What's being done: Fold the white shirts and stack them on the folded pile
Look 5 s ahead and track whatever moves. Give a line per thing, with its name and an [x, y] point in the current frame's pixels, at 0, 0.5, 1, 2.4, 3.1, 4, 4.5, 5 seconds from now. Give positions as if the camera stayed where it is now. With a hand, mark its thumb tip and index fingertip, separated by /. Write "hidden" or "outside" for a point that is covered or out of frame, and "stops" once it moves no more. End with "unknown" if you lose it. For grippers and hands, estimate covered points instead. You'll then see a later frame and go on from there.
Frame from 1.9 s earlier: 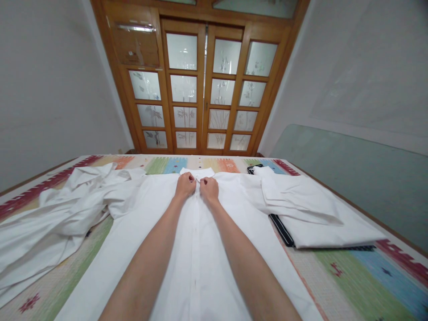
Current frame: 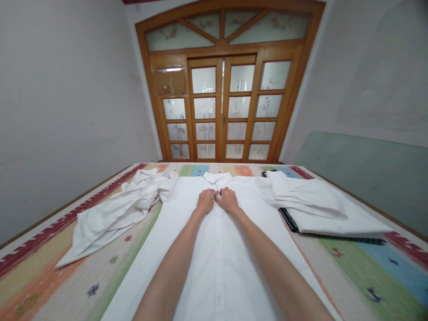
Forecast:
left hand: [210, 199]/[218, 193] [216, 195]/[217, 195] stops

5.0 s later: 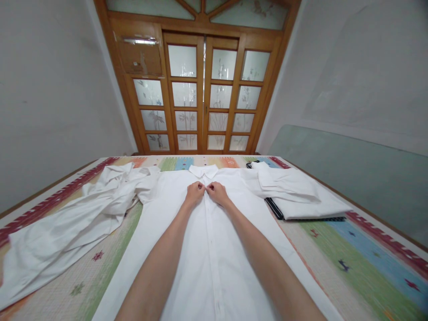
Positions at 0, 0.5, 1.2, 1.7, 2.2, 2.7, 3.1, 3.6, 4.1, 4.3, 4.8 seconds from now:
left hand: [202, 188]/[204, 190] [201, 189]/[203, 188] [198, 191]/[205, 186] [200, 190]/[203, 187] [195, 199]/[202, 194] [202, 210]/[207, 208] [204, 211]/[209, 210] [207, 213]/[208, 212] stops
right hand: [207, 188]/[207, 191] [209, 187]/[208, 187] [210, 190]/[203, 185] [209, 193]/[206, 186] [202, 211]/[207, 208] [211, 208]/[210, 212] [212, 208]/[212, 213] [211, 209]/[210, 212] [211, 210]/[209, 213] [211, 210]/[208, 213] [212, 214]/[209, 214]

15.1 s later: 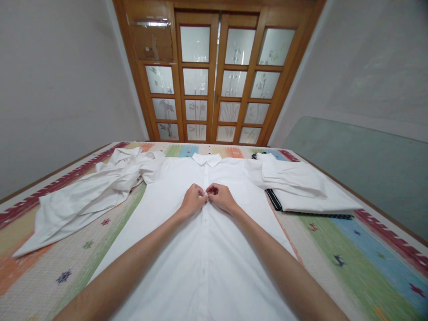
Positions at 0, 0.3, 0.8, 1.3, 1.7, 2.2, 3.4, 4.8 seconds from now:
white button-up collared shirt: [205, 221] [205, 221] [205, 221] [205, 222] [205, 222] [205, 221] [205, 220] [203, 230]
left hand: [205, 197]/[204, 198] [204, 196]/[204, 198] [205, 197]/[205, 199] [205, 196]/[204, 198] [205, 195]/[204, 198] [204, 194]/[204, 197] [197, 193]/[205, 190] [190, 246]/[197, 219]
right hand: [211, 197]/[206, 194] [211, 197]/[206, 194] [213, 196]/[206, 193] [212, 197]/[206, 193] [212, 197]/[206, 193] [207, 197]/[207, 195] [205, 196]/[205, 196] [226, 297]/[204, 270]

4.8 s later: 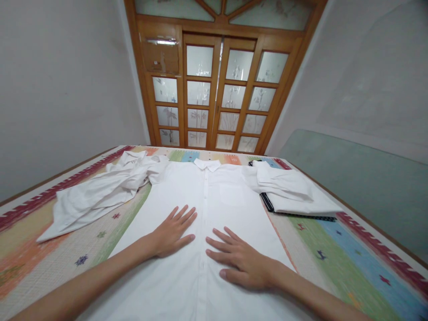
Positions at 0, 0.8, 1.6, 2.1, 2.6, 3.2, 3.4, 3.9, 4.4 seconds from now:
left hand: [192, 238]/[199, 215] [195, 265]/[207, 237] [194, 216]/[204, 216] [191, 219]/[203, 217] [199, 219]/[205, 217] [203, 221]/[204, 221] [203, 222]/[205, 222] [207, 223]/[201, 217] [210, 224]/[196, 215]
right hand: [223, 277]/[205, 255] [206, 201]/[199, 196] [206, 210]/[206, 215] [202, 221]/[206, 227] [204, 219]/[209, 226] [206, 223]/[210, 224] stops

